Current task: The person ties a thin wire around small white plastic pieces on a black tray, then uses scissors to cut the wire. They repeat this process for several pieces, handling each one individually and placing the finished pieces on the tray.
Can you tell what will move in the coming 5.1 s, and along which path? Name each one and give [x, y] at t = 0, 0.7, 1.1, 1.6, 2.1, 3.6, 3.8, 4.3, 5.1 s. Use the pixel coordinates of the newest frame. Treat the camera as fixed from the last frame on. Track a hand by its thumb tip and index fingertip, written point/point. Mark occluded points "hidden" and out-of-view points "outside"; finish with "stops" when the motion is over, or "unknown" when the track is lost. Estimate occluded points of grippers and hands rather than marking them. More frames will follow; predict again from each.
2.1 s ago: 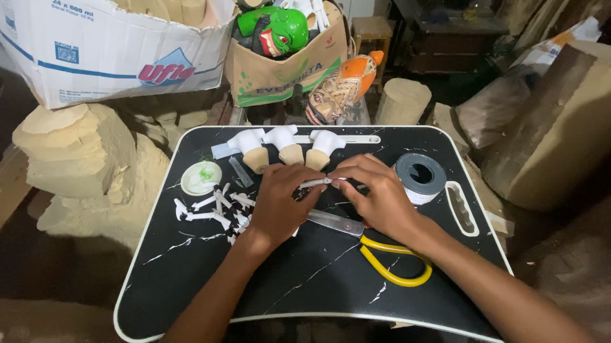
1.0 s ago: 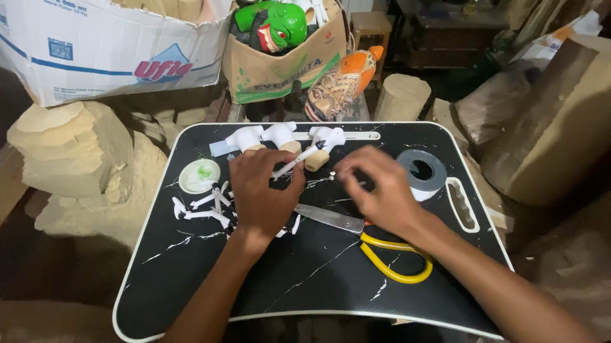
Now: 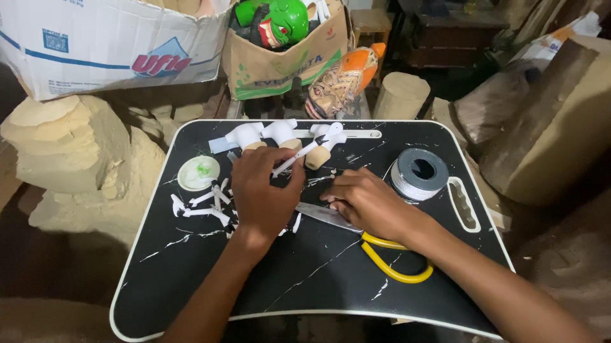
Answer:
white jointed puppet arm: [304, 153] [317, 182] [340, 196] stops
left hand: [298, 158]/[294, 155] [313, 184]/[308, 183] [327, 176]/[325, 166] [323, 170]/[325, 167] [316, 171]/[318, 168] [317, 175]/[318, 170] [318, 176]/[317, 169] [319, 182]/[321, 179] [328, 194]/[326, 171]
right hand: [333, 208]/[331, 207] [343, 178]/[340, 176] [340, 178]/[340, 177] [342, 178]/[340, 174] [379, 190]/[368, 184] [354, 179]/[346, 161] [354, 181]/[344, 161] [351, 182]/[342, 164] [347, 181]/[341, 171]

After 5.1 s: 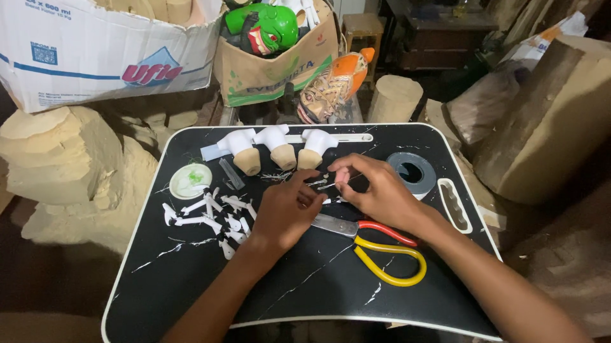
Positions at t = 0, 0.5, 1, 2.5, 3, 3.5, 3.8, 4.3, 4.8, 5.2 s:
gray spool of white thread: [411, 174] [411, 174] [411, 174] [411, 174] [411, 174] [380, 184] [377, 185] [394, 177] stops
thin white thread: [327, 186] [324, 184] [323, 184] [322, 179] [330, 181] [345, 171] [344, 174] [338, 177] [331, 181] [331, 184]
left hand: [321, 199]/[318, 176] [323, 194]/[322, 173] [326, 196]/[325, 175] [326, 185]/[318, 164] [326, 188]/[328, 187] [319, 186]/[321, 185] [321, 188]/[322, 185] [324, 188]/[324, 187] [325, 193]/[325, 172] [328, 191]/[327, 184]
right hand: [338, 186]/[332, 175] [337, 191]/[327, 174] [335, 189]/[327, 171] [335, 187]/[332, 161] [340, 181]/[338, 156] [364, 158]/[362, 142] [374, 160]/[370, 140] [332, 191]/[320, 183] [339, 185]/[333, 188] [336, 188]/[334, 191]

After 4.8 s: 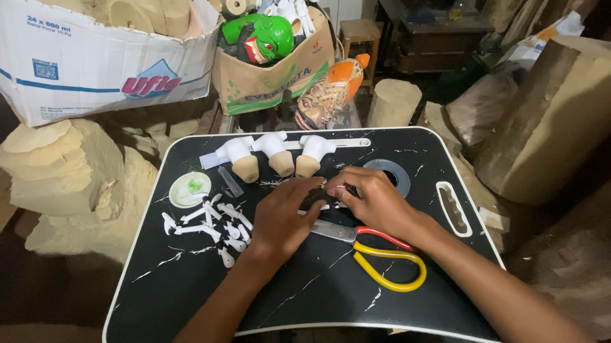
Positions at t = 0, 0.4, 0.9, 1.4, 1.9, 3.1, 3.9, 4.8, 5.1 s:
white jointed puppet arm: [302, 212] [302, 212] [302, 212] [302, 212] [302, 212] [301, 212] [306, 197] [316, 200] [319, 205]
left hand: [321, 198]/[321, 178] [323, 196]/[323, 189] [321, 195]/[321, 190] [313, 190]/[311, 192] [311, 190]/[310, 193] [308, 196]/[310, 197] [299, 196]/[311, 192] [316, 196]/[322, 182] [315, 195]/[322, 180]
right hand: [334, 191]/[328, 193] [332, 193]/[329, 196] [333, 193]/[332, 197] [342, 184]/[342, 185] [338, 187]/[331, 170] [331, 191]/[331, 192] [332, 187]/[332, 189] stops

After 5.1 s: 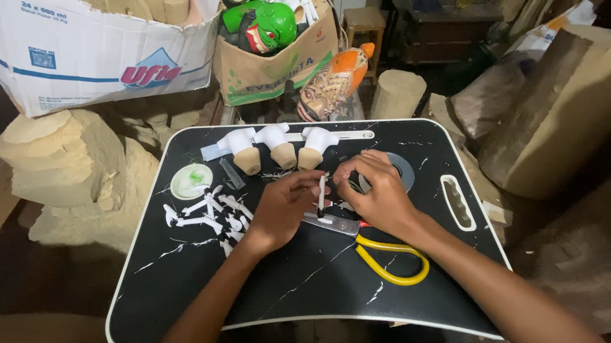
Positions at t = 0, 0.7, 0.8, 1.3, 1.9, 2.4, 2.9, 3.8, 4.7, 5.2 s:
right hand: [336, 177]/[337, 179] [336, 180]/[338, 183] [337, 179]/[338, 183] [338, 181]/[338, 181] [337, 181]/[338, 181] [336, 184]/[338, 185] [338, 182]/[340, 182] [333, 185]/[326, 185] [329, 189]/[323, 182] [339, 171]/[336, 168]

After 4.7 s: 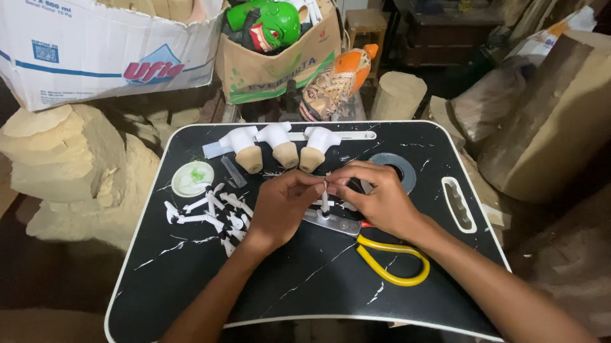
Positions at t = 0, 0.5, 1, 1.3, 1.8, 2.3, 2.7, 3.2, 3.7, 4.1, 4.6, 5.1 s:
white jointed puppet arm: [325, 200] [319, 198] [323, 200] [326, 190] [325, 191] [327, 192] [329, 189] [328, 189] [328, 189] [331, 193] [335, 191] [339, 190]
thin white thread: [326, 180] [334, 177] [332, 186] [327, 182] [313, 179] [318, 181] [319, 178] [322, 180] [322, 180] [323, 183] [332, 180] [340, 177]
left hand: [324, 186]/[326, 181] [317, 183]/[320, 178] [322, 185]/[328, 180] [318, 182]/[324, 176] [297, 169]/[302, 170] [296, 167]/[302, 170] [294, 167]/[301, 170] [307, 175]/[312, 175] [307, 178]/[314, 175] [318, 183]/[322, 180] [324, 185]/[328, 181] [325, 204]/[322, 197]
right hand: [332, 188]/[326, 181] [343, 170]/[339, 167] [327, 198]/[328, 188] [328, 193]/[329, 187] [330, 192]/[329, 183] [329, 194]/[328, 185] [330, 194]/[327, 180] [337, 190]/[329, 178] [333, 196]/[328, 189] [326, 198]/[323, 185] [330, 192]/[328, 187] [343, 178]/[342, 177]

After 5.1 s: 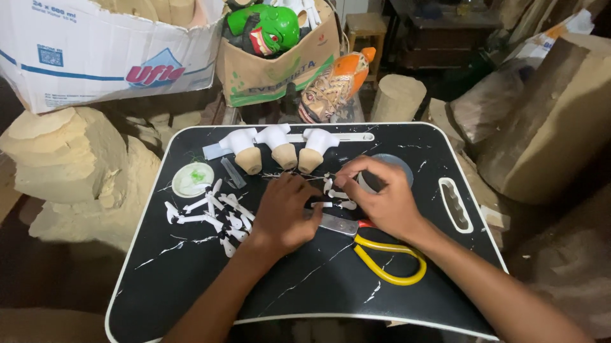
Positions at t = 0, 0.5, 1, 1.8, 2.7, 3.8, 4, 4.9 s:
white jointed puppet arm: [333, 204] [326, 195] [318, 186] [319, 193] [321, 196] [322, 193] [319, 191] [314, 188]
thin white thread: [335, 177] [332, 179] [325, 184] [325, 182] [326, 183] [325, 180] [324, 181] [316, 179]
left hand: [321, 205]/[318, 197] [315, 197]/[316, 194] [317, 183]/[321, 179] [320, 187]/[322, 174] [323, 191]/[323, 176] [318, 184]/[322, 177] [318, 183]/[320, 182] [293, 172]/[298, 173]
right hand: [338, 179]/[337, 177] [337, 178]/[335, 177] [330, 189]/[328, 187] [334, 187]/[331, 186] [332, 188]/[331, 185] [331, 187]/[326, 184] stops

